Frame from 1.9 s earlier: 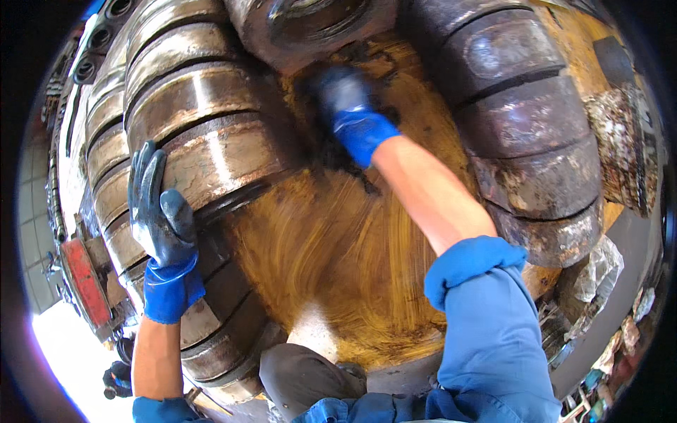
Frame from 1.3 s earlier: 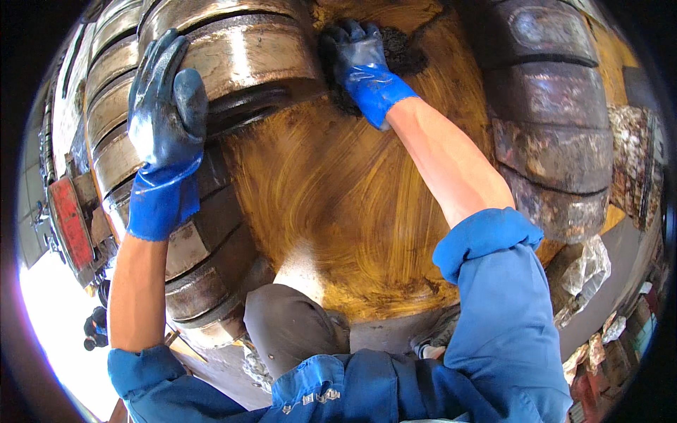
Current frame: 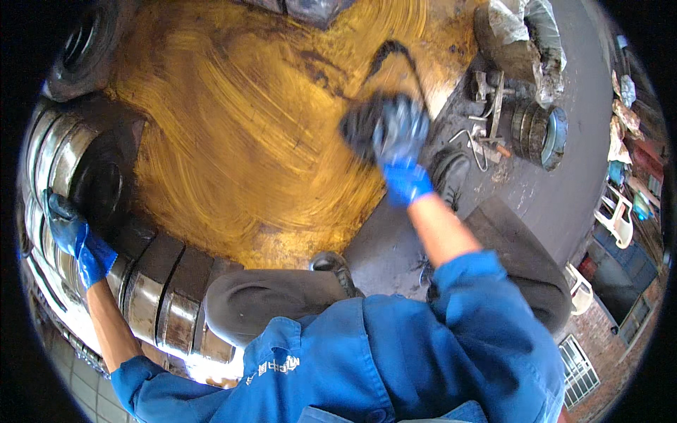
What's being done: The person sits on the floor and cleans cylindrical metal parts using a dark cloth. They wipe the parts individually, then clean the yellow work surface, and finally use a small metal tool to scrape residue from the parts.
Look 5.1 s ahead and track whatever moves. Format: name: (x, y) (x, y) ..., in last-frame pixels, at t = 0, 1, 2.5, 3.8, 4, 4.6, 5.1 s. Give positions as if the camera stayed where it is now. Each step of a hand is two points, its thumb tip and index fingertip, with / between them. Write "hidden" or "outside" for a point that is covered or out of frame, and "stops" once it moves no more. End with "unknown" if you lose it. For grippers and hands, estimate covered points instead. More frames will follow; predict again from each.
dark cleaning cloth: (372, 122) (339, 99) (316, 107) outside outside (426, 9) (425, 2)
left hand: (53, 195)/(48, 188) (54, 198)/(49, 190) (56, 201)/(50, 192) (55, 212)/(48, 202) (56, 206)/(49, 196) (58, 200)/(52, 192) (61, 195)/(52, 190)
right hand: (383, 124)/(391, 103) (347, 81)/(355, 57) (319, 100)/(304, 93) outside (448, 8)/outside (406, 3)/outside unknown

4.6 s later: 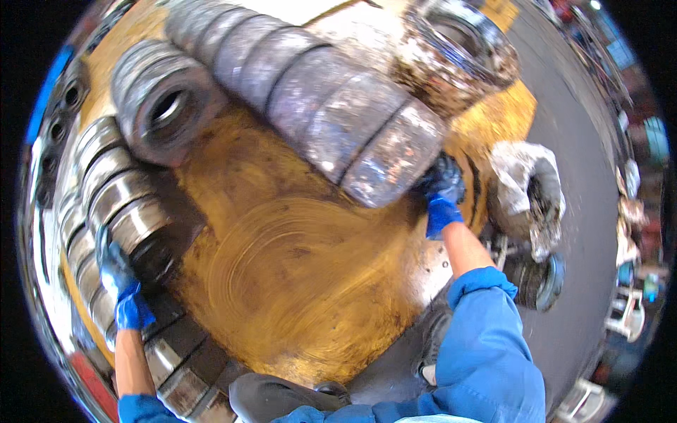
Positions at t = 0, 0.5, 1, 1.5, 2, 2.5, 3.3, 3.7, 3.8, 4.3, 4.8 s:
grimy cylindrical metal housing: (175, 113) (175, 113) (175, 113) (161, 114) (161, 114) (160, 114) (217, 182) (285, 269) (300, 285) (286, 297) (294, 294)
left hand: (110, 251)/(104, 238) (117, 253)/(108, 241) (121, 237)/(106, 226) (132, 146)/(150, 124) (132, 136)/(148, 116) (134, 127)/(150, 110) (223, 214)/(232, 201) (279, 299)/(286, 283) (277, 303)/(284, 286) (275, 335)/(282, 318) (232, 284)/(235, 278)
right hand: (421, 175)/(428, 155) (383, 101)/(376, 80) (318, 90)/(318, 66) (317, 90)/(314, 65) (316, 92)/(313, 66) (315, 90)/(311, 64) (308, 81)/(307, 60) (306, 79)/(304, 63) (302, 81)/(298, 68) (302, 277)/(291, 251) (313, 278)/(302, 259)

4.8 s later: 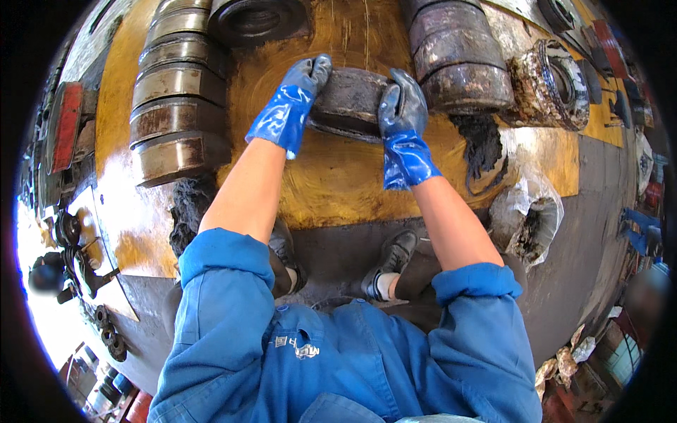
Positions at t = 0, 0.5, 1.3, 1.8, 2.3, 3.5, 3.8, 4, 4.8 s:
grimy cylindrical metal housing: (349, 103) (344, 119) stops
left hand: (324, 57)/(321, 63) (303, 88)/(302, 101) (273, 67)/(281, 73) (197, 52)/(216, 50) (180, 65)/(203, 61) (217, 85)/(232, 79) (206, 93)/(223, 91) (211, 90)/(227, 89) (272, 72)/(288, 68)
right hand: (392, 86)/(394, 74) (384, 101)/(381, 84) (507, 277)/(503, 276) (441, 277)/(443, 276) (436, 278)/(438, 277) (436, 244)/(439, 241) (436, 242)/(438, 240) (439, 244)/(442, 242) (552, 267)/(555, 258)

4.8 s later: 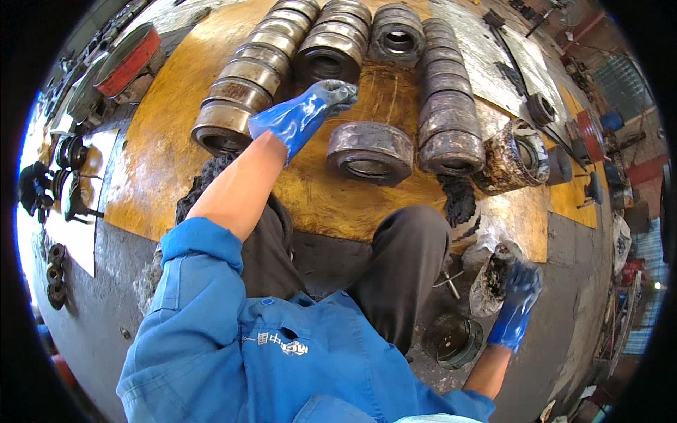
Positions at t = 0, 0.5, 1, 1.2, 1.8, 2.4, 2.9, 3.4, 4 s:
flat metal scraper with cross handle: hidden (392, 153) (403, 158) (435, 156) (418, 179) (413, 167) (414, 168) (406, 173) (407, 170)
left hand: (355, 88)/(358, 93) (399, 121)/(415, 136) (417, 133)/(430, 147) (397, 107)/(405, 116) (311, 60)/(334, 64) (297, 48)/(321, 55) (313, 46)/(335, 54) (300, 45)/(322, 54) (298, 45)/(320, 54)
right hand: (516, 271)/(518, 266) (450, 172)/(441, 163) (419, 184)/(410, 187) (436, 180)/(433, 170) (443, 204)/(423, 179) (440, 182)/(419, 164) (436, 176)/(418, 162) (442, 191)/(422, 174) (438, 186)/(423, 170)

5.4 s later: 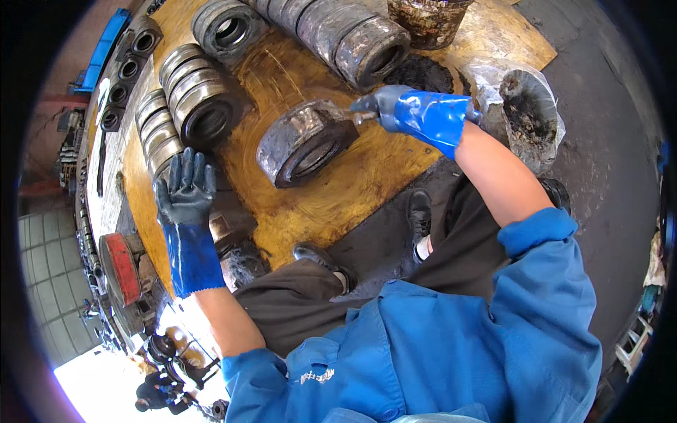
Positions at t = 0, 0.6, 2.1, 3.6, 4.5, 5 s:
flat metal scraper with cross handle: (347, 112) (357, 105) (343, 122) (318, 139) (339, 123) (309, 134)
left hand: (158, 176)/(177, 154) (156, 175)/(174, 151) (160, 182)/(180, 156) (154, 189)/(169, 164) (151, 195)/(165, 167) (150, 198)/(164, 170)
right hand: (387, 114)/(351, 107) (389, 116)/(361, 113) (383, 138)/(357, 132) (348, 135)/(333, 130) (365, 130)/(357, 127) (347, 128)/(323, 130)

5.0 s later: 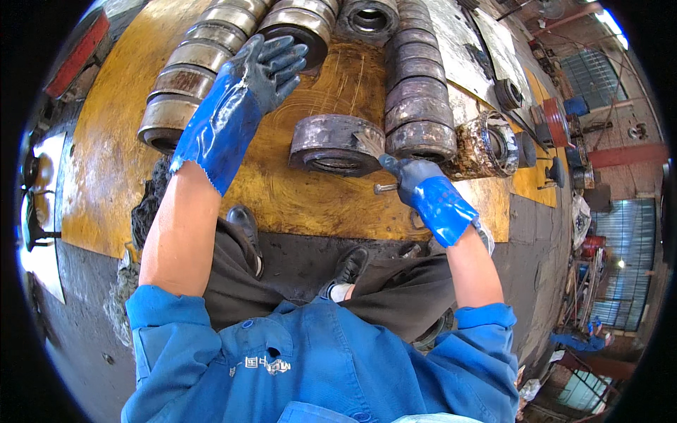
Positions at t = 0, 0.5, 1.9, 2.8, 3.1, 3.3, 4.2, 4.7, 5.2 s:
left hand: (262, 34)/(295, 38) (263, 35)/(294, 38) (282, 36)/(310, 44) (270, 34)/(304, 40) (276, 39)/(306, 44) (276, 38)/(308, 46) (276, 37)/(306, 46) (268, 39)/(299, 44) (281, 38)/(306, 46)
right hand: (411, 182)/(389, 164) (414, 181)/(397, 167) (415, 185)/(395, 168) (405, 173)/(392, 163) (405, 174)/(388, 160) (410, 180)/(389, 163) (409, 178)/(393, 165) (407, 168)/(395, 159) (426, 191)/(404, 172)

